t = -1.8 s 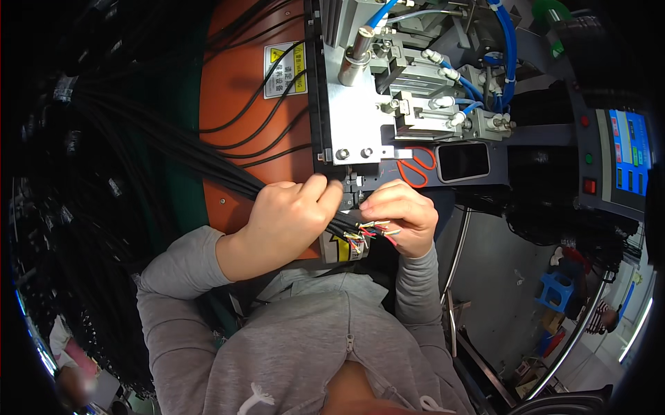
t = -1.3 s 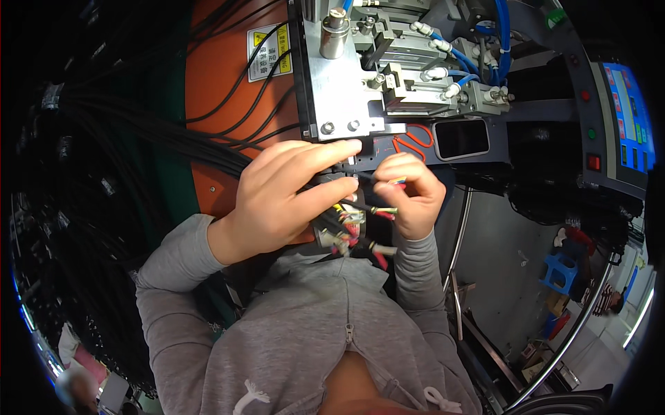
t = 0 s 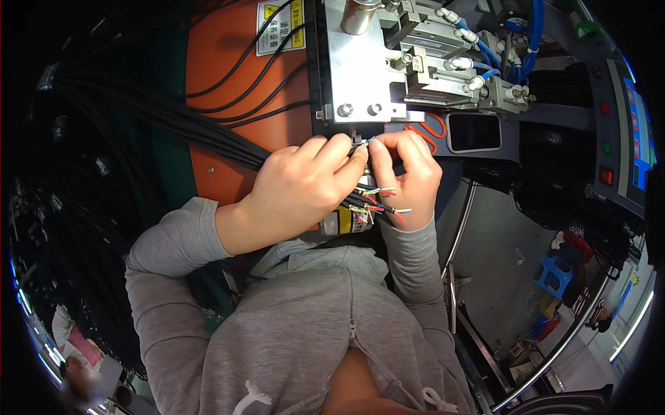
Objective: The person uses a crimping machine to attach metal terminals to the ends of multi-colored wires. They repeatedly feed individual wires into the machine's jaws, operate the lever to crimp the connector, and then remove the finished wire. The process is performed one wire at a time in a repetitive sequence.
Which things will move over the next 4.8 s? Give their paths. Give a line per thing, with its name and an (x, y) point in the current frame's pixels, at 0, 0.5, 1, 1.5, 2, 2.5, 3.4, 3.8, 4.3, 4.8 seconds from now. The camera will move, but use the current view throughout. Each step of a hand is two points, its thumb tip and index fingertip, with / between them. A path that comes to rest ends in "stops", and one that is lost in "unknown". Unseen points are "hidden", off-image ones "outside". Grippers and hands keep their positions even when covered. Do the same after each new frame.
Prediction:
black cable with colored wires: (359, 145) (358, 144) (280, 104) (280, 104) (280, 104) (280, 104) (280, 104) hidden hidden hidden
black cable with colored wires: hidden hidden (373, 168) (364, 165) (365, 165) (357, 147) (361, 142) (352, 145) hidden hidden
black cable with colored wires: hidden hidden hidden hidden hidden hidden hidden hidden (363, 181) (370, 168)
left hand: (339, 168)/(367, 149) (338, 161)/(359, 144) (345, 171)/(363, 145) (349, 174)/(349, 160) (343, 172)/(355, 162) (335, 167)/(363, 146) (338, 156)/(362, 144) (323, 164)/(332, 149) (329, 183)/(356, 157) (350, 179)/(355, 159)
right hand: (375, 147)/(378, 145) (373, 142)/(372, 144) (377, 175)/(387, 160) (362, 167)/(375, 158) (372, 173)/(381, 170) (374, 149)/(379, 153) (372, 138)/(371, 139) (377, 140)/(385, 139) (354, 182)/(361, 165) (366, 166)/(380, 154)

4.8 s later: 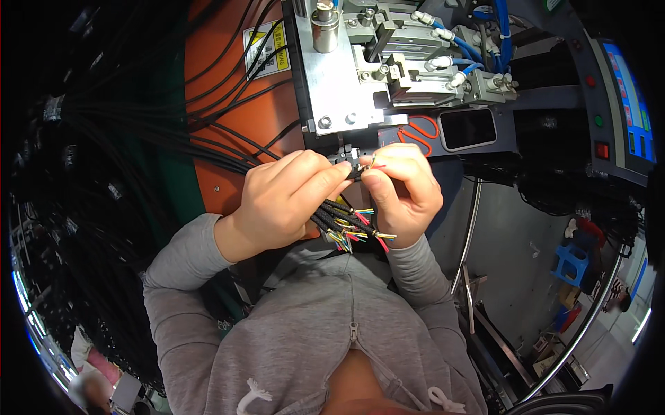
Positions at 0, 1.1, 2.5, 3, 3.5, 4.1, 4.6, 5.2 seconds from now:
bundle of black cables: (233, 165) (244, 171) (236, 169) (235, 164) (236, 170) (242, 169) (244, 180) (235, 171)
black cable with colored wires: (356, 172) (352, 163) (274, 121) stops
black cable with colored wires: hidden hidden (355, 197) (352, 166) (351, 166) (361, 166) (349, 157) (346, 149)
left hand: (343, 186)/(345, 167) (335, 185)/(362, 165) (323, 189)/(333, 164) (344, 182)/(342, 162) (332, 179)/(336, 169) (335, 185)/(355, 162) (329, 175)/(353, 157) (329, 173)/(344, 152)
right hand: (356, 172)/(367, 159) (373, 161)/(376, 161) (370, 203)/(378, 187) (357, 161)/(372, 152) (359, 165)/(373, 163) (368, 170)/(378, 169) (366, 158)/(371, 160) (361, 148)/(367, 144)

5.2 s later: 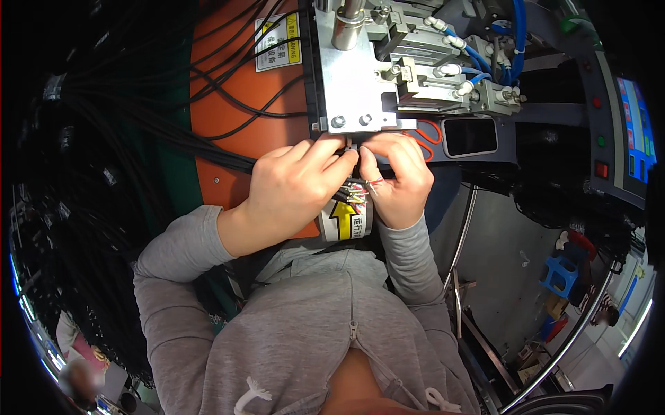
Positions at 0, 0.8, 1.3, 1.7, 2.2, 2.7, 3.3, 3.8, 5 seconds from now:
black cable with colored wires: hidden (373, 176) (365, 170) (363, 168) (358, 154) (355, 151) (350, 153) hidden hidden
black cable with colored wires: hidden hidden hidden hidden hidden hidden hidden (382, 183) (356, 165)
left hand: (333, 171)/(350, 152) (345, 190)/(362, 165) (352, 181)/(347, 173) (329, 185)/(349, 162) (332, 178)/(359, 156) (337, 171)/(349, 154) (319, 169)/(327, 159) (349, 203)/(376, 173) (339, 176)/(347, 164)
right hand: (367, 148)/(373, 145) (370, 180)/(386, 175) (362, 166)/(376, 155) (377, 174)/(383, 171) (370, 159)/(375, 161) (368, 150)/(369, 156) (370, 150)/(375, 149) (377, 186)/(387, 174) (363, 171)/(374, 168)

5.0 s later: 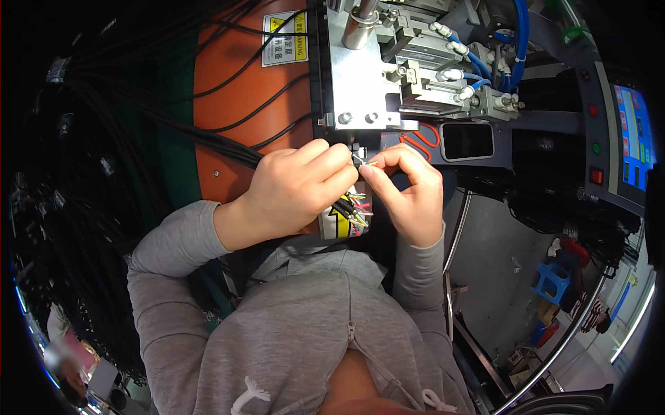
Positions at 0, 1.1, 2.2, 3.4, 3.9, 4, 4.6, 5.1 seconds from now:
bundle of black cables: (243, 155) (241, 151) (242, 146) (244, 142) (234, 145) (235, 143) (243, 146) (244, 149)
black cable with colored wires: (357, 163) (353, 152) (286, 116) (286, 116) hidden hidden hidden hidden
black cable with colored wires: hidden hidden (360, 164) (357, 152) (324, 142) hidden hidden hidden
black cable with colored wires: hidden hidden hidden hidden (339, 186) (343, 186) (363, 166) (363, 162)
left hand: (340, 173)/(348, 162) (329, 167)/(343, 152) (343, 174)/(345, 163) (337, 166)/(353, 150) (310, 167)/(320, 148) (318, 171)/(331, 150) (347, 176)/(347, 163) (337, 175)/(355, 159)
right hand: (363, 170)/(374, 167) (367, 143)/(372, 147) (360, 160)/(373, 154) (373, 151)/(370, 152) (355, 200)/(349, 187) (360, 197)/(355, 186) (357, 177)/(371, 161) (375, 170)/(379, 168)

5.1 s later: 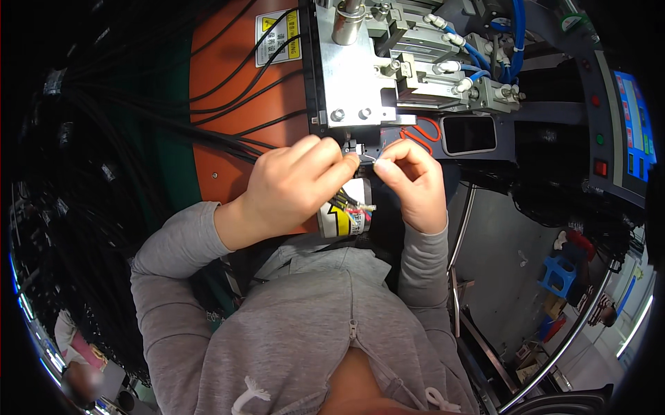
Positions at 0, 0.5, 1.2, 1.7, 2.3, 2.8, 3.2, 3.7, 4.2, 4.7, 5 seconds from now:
bundle of black cables: (241, 150) (245, 163) (245, 155) (245, 153) (236, 153) (236, 154) (236, 150) (245, 156) (244, 157) (237, 152) (233, 148)
black cable with colored wires: (362, 160) (355, 151) (354, 150) (352, 149) (346, 150) hidden hidden hidden hidden hidden hidden
black cable with colored wires: hidden hidden hidden hidden hidden (371, 172) (361, 160) (365, 159) (355, 150) (349, 149) hidden
left hand: (335, 173)/(352, 156) (335, 172)/(359, 153) (336, 168)/(358, 152) (332, 169)/(357, 149) (316, 171)/(324, 153) (345, 188)/(356, 162) (346, 177)/(348, 162) (337, 181)/(363, 160) (336, 169)/(358, 152) (324, 166)/(332, 156) (318, 175)/(329, 158)
right hand: (374, 167)/(378, 165) (371, 154)/(375, 155) (371, 152)/(371, 151) (367, 148)/(370, 152) (381, 147)/(386, 139) (370, 176)/(396, 160) (366, 156)/(376, 147) (378, 161)/(379, 157) (371, 148)/(373, 150) (374, 139)/(377, 139) (351, 189)/(345, 174)

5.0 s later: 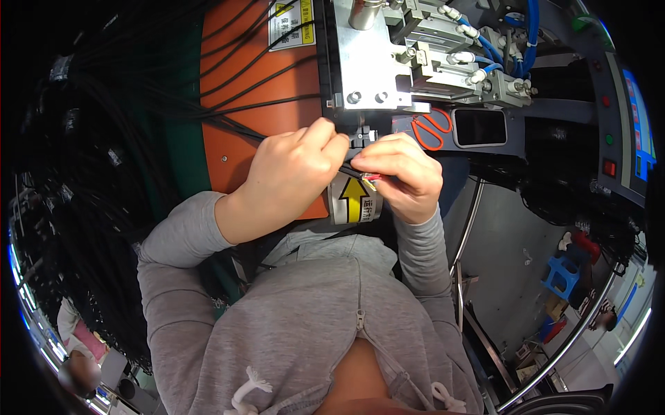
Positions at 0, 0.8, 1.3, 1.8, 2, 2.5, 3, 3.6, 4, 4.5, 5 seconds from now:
bundle of black cables: (243, 133) (249, 128) (259, 131) (258, 144) (256, 134) (250, 133) (253, 126) (251, 124) (249, 125) (253, 119) (259, 131)
black cable with colored wires: (349, 166) (374, 148) (380, 152) (367, 137) (365, 136) hidden hidden hidden hidden hidden hidden
black cable with colored wires: hidden hidden hidden hidden hidden hidden (377, 164) (374, 148) (371, 149) (371, 154) (375, 138)
left hand: (329, 162)/(340, 144) (363, 163)/(357, 153) (347, 164)/(372, 147) (348, 155)/(373, 139) (348, 151)/(369, 135) (325, 152)/(337, 136) (352, 164)/(373, 141) (357, 159)/(358, 147) (362, 158)/(361, 146) (360, 162)/(364, 148) (348, 165)/(376, 139)
right hand: (362, 175)/(357, 160) (370, 149)/(389, 139) (387, 155)/(391, 156) (383, 138)/(387, 141) (380, 135)/(380, 137) (377, 145)/(386, 134) (374, 169)/(384, 157) (381, 150)/(388, 141) (378, 150)/(376, 139) (380, 160)/(383, 147) (387, 141)/(390, 140)

